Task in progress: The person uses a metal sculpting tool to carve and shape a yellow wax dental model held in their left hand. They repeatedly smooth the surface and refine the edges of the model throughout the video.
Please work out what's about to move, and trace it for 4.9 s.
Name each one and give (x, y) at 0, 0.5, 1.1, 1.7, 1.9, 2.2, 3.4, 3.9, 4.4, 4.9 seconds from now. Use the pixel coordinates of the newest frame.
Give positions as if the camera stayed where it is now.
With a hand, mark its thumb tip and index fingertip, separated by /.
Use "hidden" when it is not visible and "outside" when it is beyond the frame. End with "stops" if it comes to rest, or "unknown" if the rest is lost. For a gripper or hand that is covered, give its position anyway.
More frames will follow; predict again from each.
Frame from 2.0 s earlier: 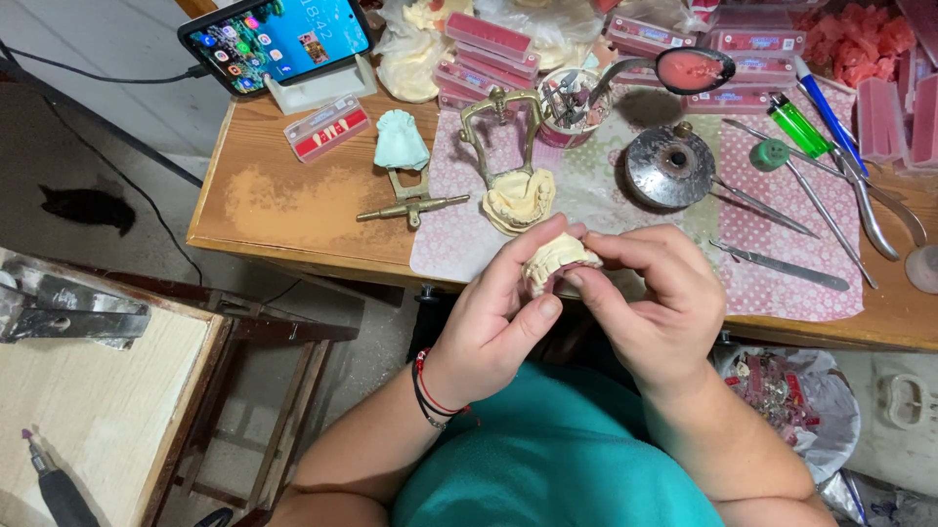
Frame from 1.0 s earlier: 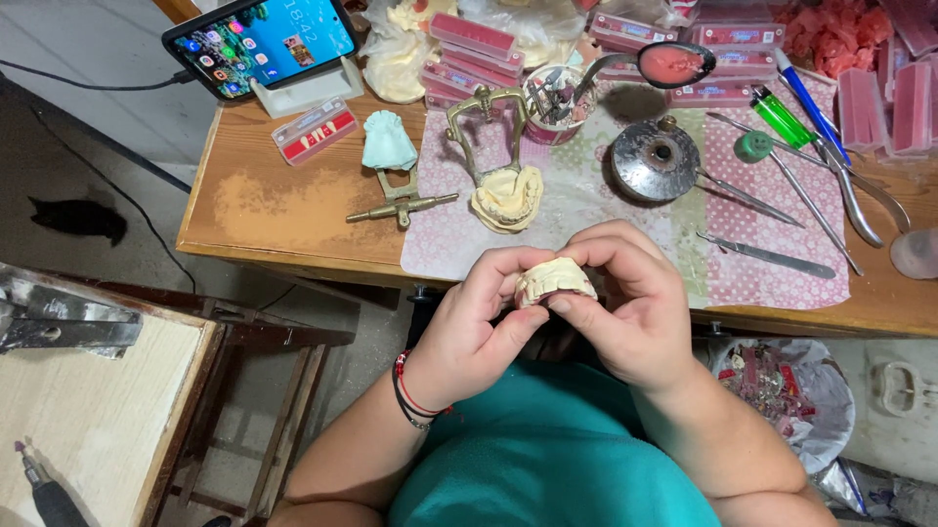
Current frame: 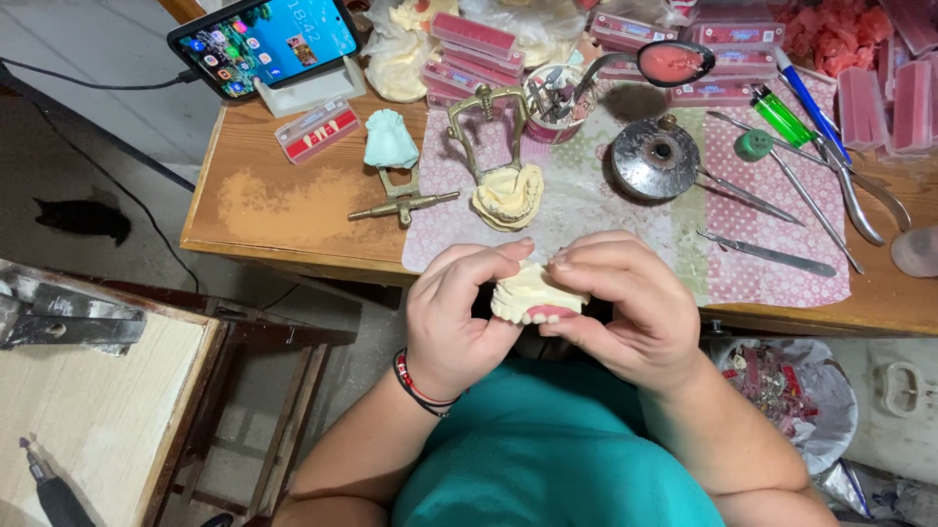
pink denture with white teeth: (548, 313) (531, 311) (534, 295) (530, 298) (526, 306) (533, 312) (535, 292) (547, 300) (550, 318) (567, 328)
left hand: (543, 288)/(516, 271) (552, 294)/(531, 267) (531, 285)/(518, 260) (532, 285)/(517, 267) (548, 298)/(533, 276) (560, 323)/(541, 284) (531, 283)/(517, 264) (544, 284)/(534, 261) (542, 310)/(534, 278) (546, 309)/(544, 279)
right hand: (541, 318)/(557, 272) (542, 317)/(559, 271) (554, 303)/(560, 274) (540, 325)/(557, 267) (533, 325)/(552, 260) (529, 322)/(538, 280) (549, 305)/(558, 268) (537, 302)/(542, 263) (541, 316)/(546, 288) (560, 322)/(573, 295)

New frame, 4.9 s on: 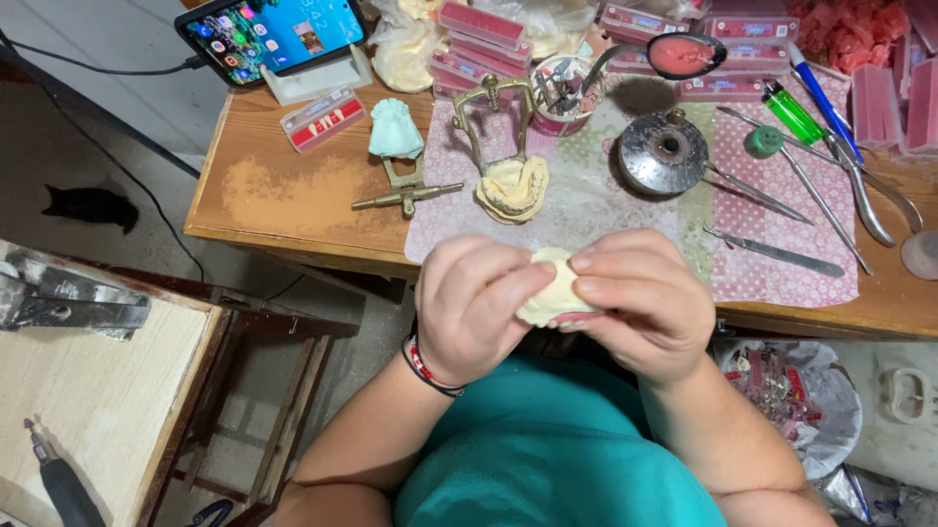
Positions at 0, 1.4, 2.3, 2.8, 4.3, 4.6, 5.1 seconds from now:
pale yellow upper dental model: (553, 287) (568, 269) (564, 253) (562, 261) (385, 245) (482, 277) (548, 300)
pink denture with white teeth: (572, 319) hidden (565, 260) (568, 272) (383, 246) (483, 282) (547, 321)
left hand: (551, 299)/(550, 269) (539, 282)/(548, 251) (543, 279)/(529, 219) (545, 294)/(536, 228) (360, 271)/(352, 208) (467, 297)/(458, 238) (533, 319)/(548, 274)
right hand: (564, 313)/(578, 286) (586, 269)/(596, 234) (582, 288)/(577, 254) (583, 301)/(588, 255) (476, 457)/(434, 411) (572, 273)/(520, 226) (588, 281)/(515, 270)

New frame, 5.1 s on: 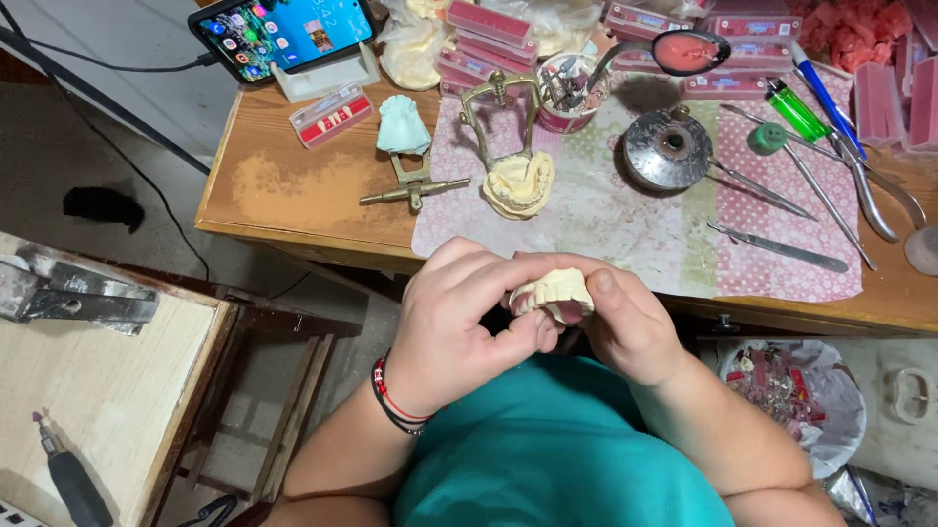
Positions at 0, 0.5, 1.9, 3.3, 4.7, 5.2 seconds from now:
pale yellow upper dental model: (555, 290) (566, 295) (626, 287) (603, 280) (591, 291) (572, 287)
pink denture with white teeth: (554, 309) (556, 312) (314, 173) (326, 165) stops
long metal sculpting tool: (828, 203) (828, 203) (828, 203) (828, 177) (836, 309) (826, 277)
left hand: (540, 308)/(555, 262) (546, 308)/(565, 274) (346, 185)/(296, 162) (616, 322)/(613, 241) (589, 319)/(607, 228) (522, 256)/(591, 263)
right hand: (594, 271)/(522, 262) (598, 280)/(535, 267) (679, 244)/(571, 261) (842, 220)/(853, 202) (811, 311)/(764, 295) (916, 397)/(767, 255)

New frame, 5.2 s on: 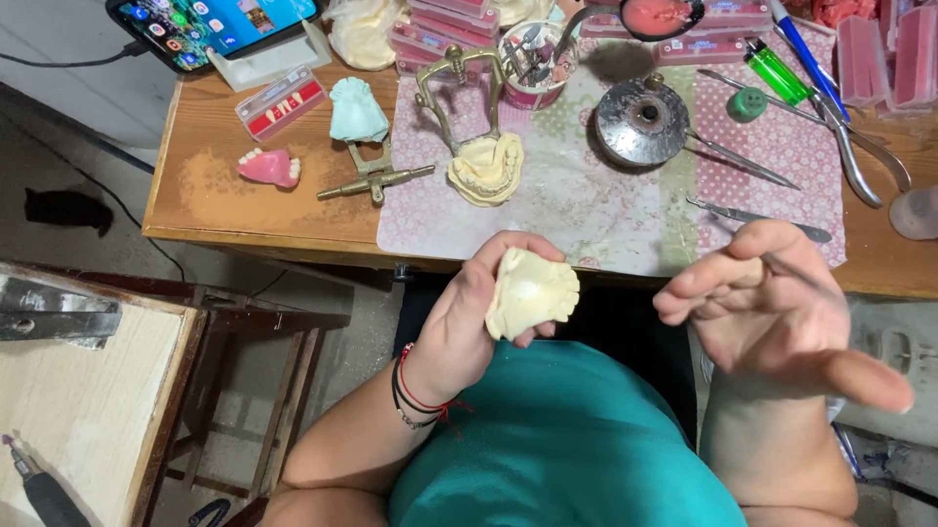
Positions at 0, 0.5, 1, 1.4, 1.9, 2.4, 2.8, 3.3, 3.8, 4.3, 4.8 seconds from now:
pale yellow upper dental model: (532, 293) (526, 290) (534, 290) (534, 290) (530, 287) (528, 284) (527, 282) (530, 275) (565, 278) (555, 268) (560, 278)
long metal sculpting tool: (799, 275) (698, 344) (638, 376) (622, 369) (626, 364) (601, 371) (612, 367) (624, 352) (735, 354) (747, 369) (701, 373)
left hand: (473, 265)/(554, 263) (500, 272)/(553, 280) (519, 276)/(538, 289) (518, 267)/(543, 299) (512, 263)/(530, 297) (515, 263)/(534, 292) (511, 255)/(530, 291) (512, 244)/(550, 281) (580, 298)/(582, 238) (531, 255)/(578, 239) (545, 257)/(584, 268)
right hand: (894, 401)/(739, 246) (618, 343)/(627, 328) (582, 358)/(614, 363) (574, 348)/(598, 363) (577, 347)/(624, 357) (563, 340)/(595, 354) (570, 339)/(598, 352) (569, 331)/(604, 345) (674, 349)/(703, 345) (655, 349)/(698, 342) (598, 333)/(619, 332)

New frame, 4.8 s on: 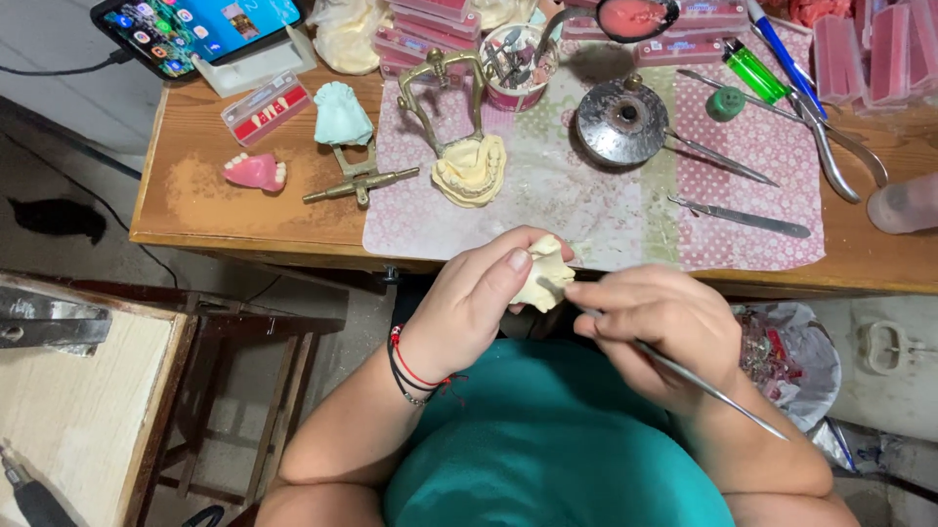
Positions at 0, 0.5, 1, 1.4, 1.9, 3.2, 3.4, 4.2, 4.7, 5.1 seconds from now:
pale yellow upper dental model: (542, 274) (480, 259) (429, 293) (484, 284) (474, 283) (494, 287) (502, 289) (504, 288) (508, 305) (509, 312)
pink denture with white teeth: (254, 171) (254, 171) (254, 171) (254, 171) (249, 184) (498, 303) (506, 300) (508, 302) (510, 317) (497, 319)
long metal sculpting tool: (664, 359) (830, 160) (741, 175) stops
left hand: (526, 253)/(567, 264) (483, 273)/(486, 226) (448, 328)/(435, 240) (405, 281)/(340, 190) (239, 176)/(238, 166) (484, 301)/(474, 283) (489, 305)/(483, 287) (510, 298)/(499, 274) (525, 320)/(504, 287) (537, 326)/(513, 288)
right hand: (580, 327)/(600, 326) (777, 196)/(784, 175) (653, 233)/(652, 225) (511, 263)/(464, 247) (534, 253)/(459, 240) (506, 319)/(504, 269) (508, 315)/(514, 263) (515, 314)/(526, 274) (487, 342)/(503, 268) (498, 338)/(505, 293)

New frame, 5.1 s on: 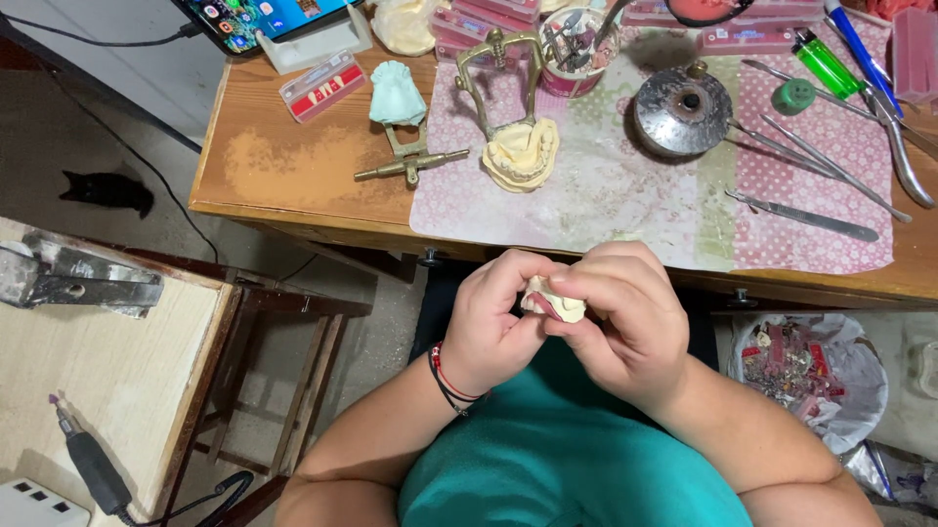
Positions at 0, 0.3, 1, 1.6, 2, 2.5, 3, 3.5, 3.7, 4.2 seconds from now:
pale yellow upper dental model: (554, 299) (551, 296) (540, 286) (567, 294) (565, 294) (568, 317) (570, 291) (612, 297) (610, 295) (597, 305)
pink denture with white teeth: (541, 306) (542, 308) (555, 308) (558, 314) (560, 318) (563, 322) (528, 311) (276, 156) (277, 147) (301, 140)
left hand: (581, 315)/(558, 276) (559, 292)/(555, 267) (543, 297)/(540, 264) (545, 300)/(548, 281) (542, 302)/(551, 284) (564, 296)/(576, 253) (565, 361)/(531, 261) (317, 164)/(257, 139) (319, 163)/(233, 113) (610, 353)/(612, 252)
right hand: (543, 323)/(553, 279) (549, 326)/(555, 283) (554, 299)/(552, 273) (579, 300)/(579, 271) (578, 298)/(578, 269) (597, 275)/(537, 284) (615, 257)/(557, 258) (658, 234)/(575, 267) (662, 230)/(578, 269) (666, 227)/(565, 289)

